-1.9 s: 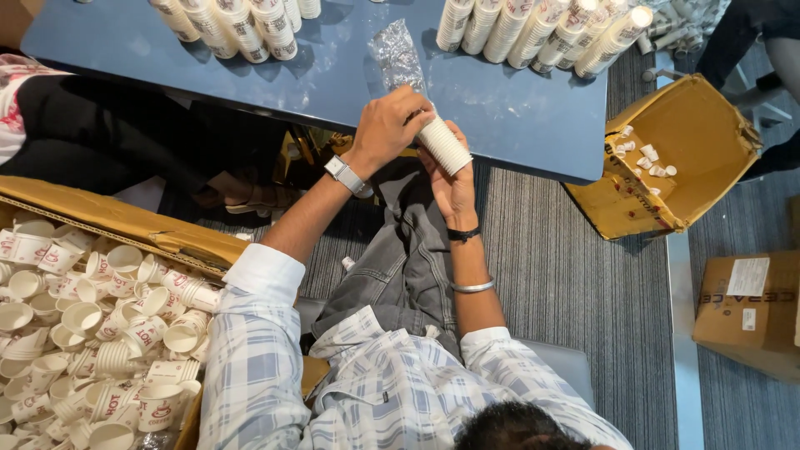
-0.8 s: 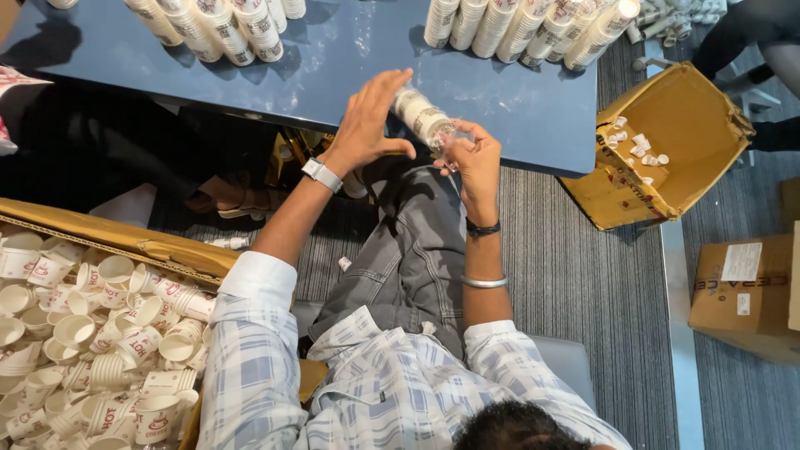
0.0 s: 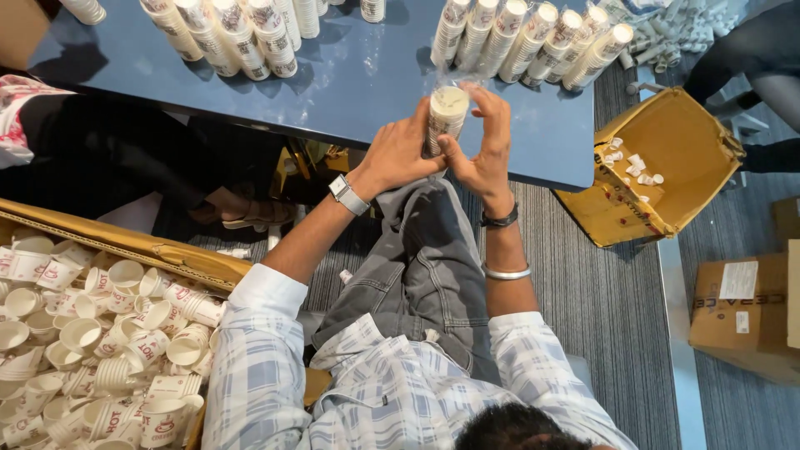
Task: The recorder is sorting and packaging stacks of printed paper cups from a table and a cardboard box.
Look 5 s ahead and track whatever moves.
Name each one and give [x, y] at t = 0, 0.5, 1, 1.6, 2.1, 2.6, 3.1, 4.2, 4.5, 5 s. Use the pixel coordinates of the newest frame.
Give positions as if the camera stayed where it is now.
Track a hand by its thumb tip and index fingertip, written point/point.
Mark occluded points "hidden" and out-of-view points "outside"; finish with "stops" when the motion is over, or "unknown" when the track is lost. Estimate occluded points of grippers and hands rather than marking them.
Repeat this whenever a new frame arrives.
tall stack of printed paper cups: [445, 119] [443, 150] [462, 159] [446, 75] [435, 9] [429, 19] stops
clear plastic sleeve: [445, 116] [443, 150] [462, 159] [446, 75] [435, 9] [429, 19] stops
left hand: [446, 155]/[431, 96] [451, 164]/[455, 118] [438, 126]/[448, 147] [448, 105]/[427, 81] [440, 44]/[417, 29] [412, 87]/[381, 37] [37, 288]/outside [102, 373]/[67, 361] [94, 390]/[80, 390] [100, 395]/[93, 401]
right hand: [438, 134]/[465, 92] [455, 136]/[465, 118] [427, 160]/[441, 128] [439, 134]/[465, 103] [460, 138]/[464, 125] [453, 140]/[455, 125] [445, 152]/[443, 133] [445, 162]/[447, 144] stops

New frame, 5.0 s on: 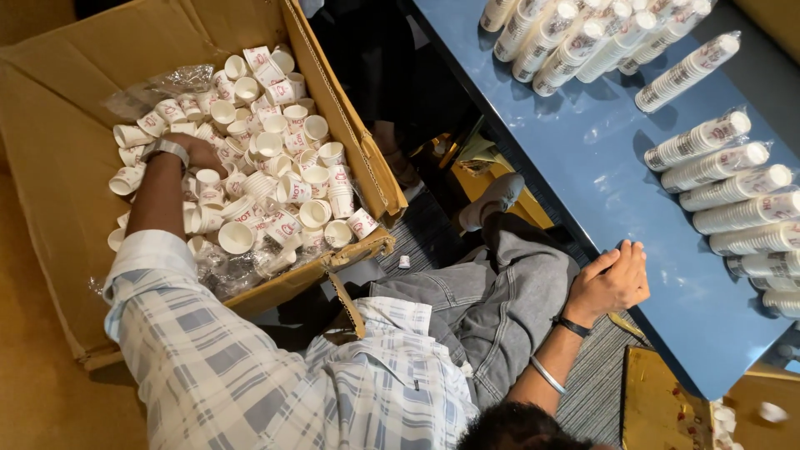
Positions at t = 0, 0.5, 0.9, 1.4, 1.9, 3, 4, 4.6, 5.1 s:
bunch of printed paper cups: hidden hidden [244, 151] [244, 148] [231, 146] [237, 129] [306, 12] [659, 196] [656, 204]
printed paper cup: hidden hidden hidden hidden hidden hidden [322, 63] [712, 250] [738, 280]
left hand: [224, 175]/[214, 175] [225, 159]/[236, 146] [244, 150]/[247, 127] [243, 147]/[249, 147] [227, 144]/[230, 147] [239, 130]/[241, 134] outside [655, 181]/[668, 179] [651, 192]/[655, 192]
right hand: [617, 250]/[629, 242] [616, 256]/[627, 249] [612, 261]/[625, 254] [615, 265]/[627, 255] [614, 268]/[626, 258] [621, 247]/[627, 234] [625, 269]/[636, 258] [633, 232]/[687, 233] [687, 276]/[705, 272]

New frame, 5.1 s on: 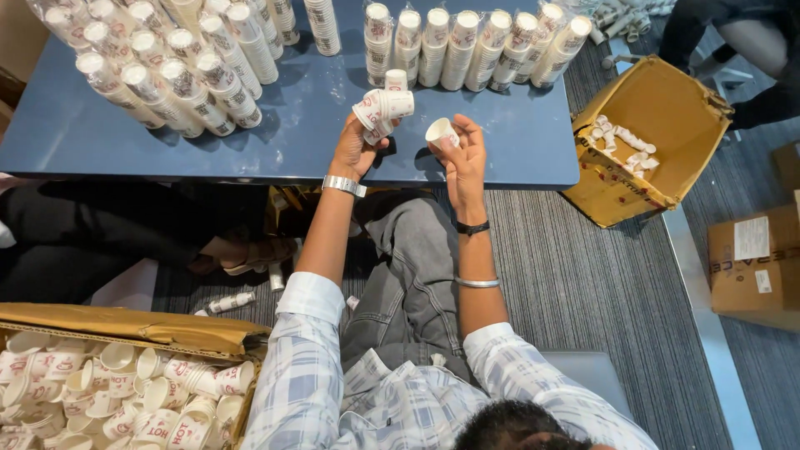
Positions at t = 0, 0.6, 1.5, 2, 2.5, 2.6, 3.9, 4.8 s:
bunch of printed paper cups: [384, 106] [381, 108] [397, 125] [400, 131] [400, 141] [400, 139] [399, 134] [387, 122]
printed paper cup: [441, 134] [444, 136] [415, 130] stops
printed paper cup: hidden hidden hidden hidden hidden hidden [426, 112] [470, 88]
left hand: [368, 107]/[377, 98] [367, 110]/[378, 98] [383, 122]/[399, 109] [394, 129]/[409, 125] [399, 141]/[411, 137] [397, 139]/[410, 135] [391, 128]/[407, 121] [383, 124]/[395, 107]
right hand: [444, 138]/[453, 120] [440, 142]/[454, 117] [430, 144]/[449, 112] [425, 139]/[428, 109] [433, 139]/[428, 111] [439, 134]/[437, 108] [437, 140]/[453, 106] [468, 104]/[479, 82]

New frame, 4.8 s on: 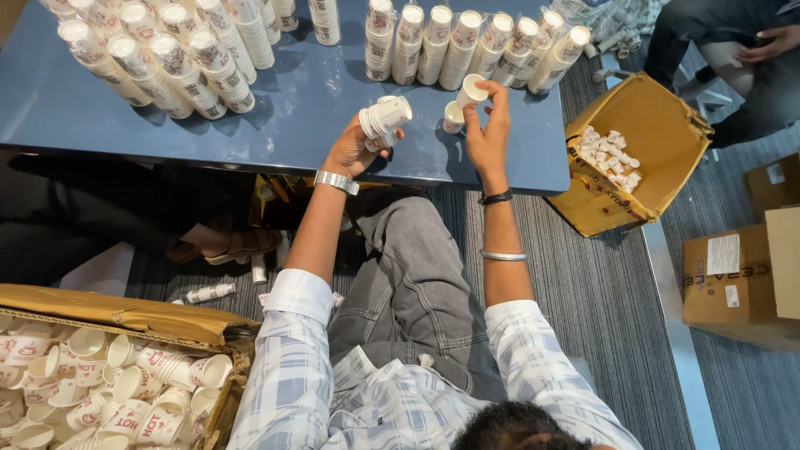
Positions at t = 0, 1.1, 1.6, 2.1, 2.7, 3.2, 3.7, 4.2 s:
bunch of printed paper cups: [385, 119] [404, 132] [396, 116] [394, 115] [404, 129] [394, 117] [394, 117] [404, 133]
printed paper cup: [472, 90] [457, 118] hidden hidden hidden hidden hidden hidden
printed paper cup: hidden [412, 133] [461, 112] [456, 115] [456, 117] [456, 117] hidden hidden
printed paper cup: hidden hidden hidden hidden [426, 137] [476, 98] [452, 121] [453, 117]
left hand: [382, 121]/[393, 104] [406, 130]/[415, 128] [397, 115]/[408, 111] [392, 111]/[404, 109] [406, 130]/[416, 128] [396, 113]/[407, 111] [395, 111]/[406, 109] [409, 137]/[417, 137]
right hand: [468, 106]/[481, 84] [409, 148]/[414, 112] [444, 124]/[459, 90] [457, 124]/[464, 106] [415, 151]/[426, 123] [475, 105]/[489, 92] [436, 135]/[453, 96] [406, 154]/[412, 125]

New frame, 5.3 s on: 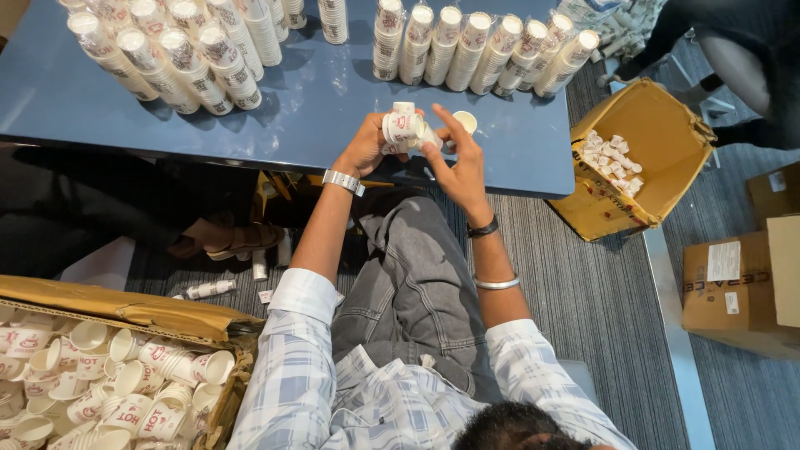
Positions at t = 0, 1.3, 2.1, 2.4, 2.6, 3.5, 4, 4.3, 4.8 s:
bunch of printed paper cups: [402, 127] [409, 136] [393, 124] [394, 124] [393, 125] [402, 132] [402, 135] [398, 147] [386, 139]
printed paper cup: hidden [415, 141] [463, 109] [456, 124] [450, 127] hidden hidden hidden hidden
printed paper cup: hidden hidden hidden hidden hidden [462, 109] [451, 130] hidden hidden
printed paper cup: hidden hidden hidden hidden hidden [405, 120] [407, 116] [413, 123] [464, 116]
left hand: [407, 126]/[419, 117] [415, 139]/[421, 140] [404, 124]/[415, 114] [402, 122]/[414, 112] [402, 123]/[414, 112] [414, 134]/[420, 145] [411, 130]/[422, 135] [405, 126]/[426, 128] [388, 102]/[413, 98]
right hand: [430, 142]/[443, 113] [409, 155]/[418, 121] [445, 127]/[460, 101] [449, 129]/[466, 102] [435, 140]/[457, 103] [454, 118]/[466, 109] [430, 141]/[447, 107] [413, 143]/[424, 102] [479, 104]/[476, 94]

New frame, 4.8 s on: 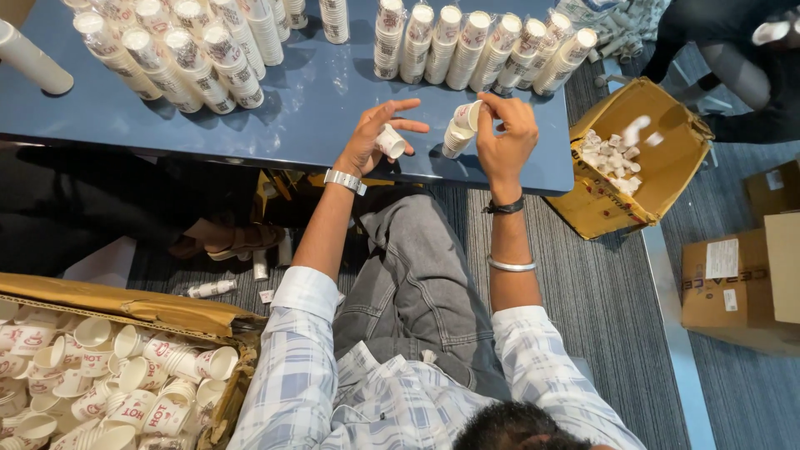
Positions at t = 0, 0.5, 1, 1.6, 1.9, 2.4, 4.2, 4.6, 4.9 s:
bunch of printed paper cups: [391, 141] [396, 139] [415, 124] [430, 111] [426, 121] [452, 114] hidden hidden hidden
left hand: [393, 104]/[417, 99] [380, 92]/[416, 99] [414, 120]/[424, 108] [389, 123]/[421, 109] [398, 125]/[420, 135] [391, 110]/[418, 119] [29, 443]/outside [36, 426]/[4, 430] [13, 439]/[1, 447]
right hand: [484, 104]/[481, 94] [407, 149]/[420, 114] [420, 141]/[431, 111] [427, 136]/[430, 117] [422, 136]/[426, 120] [462, 118]/[458, 109] unknown

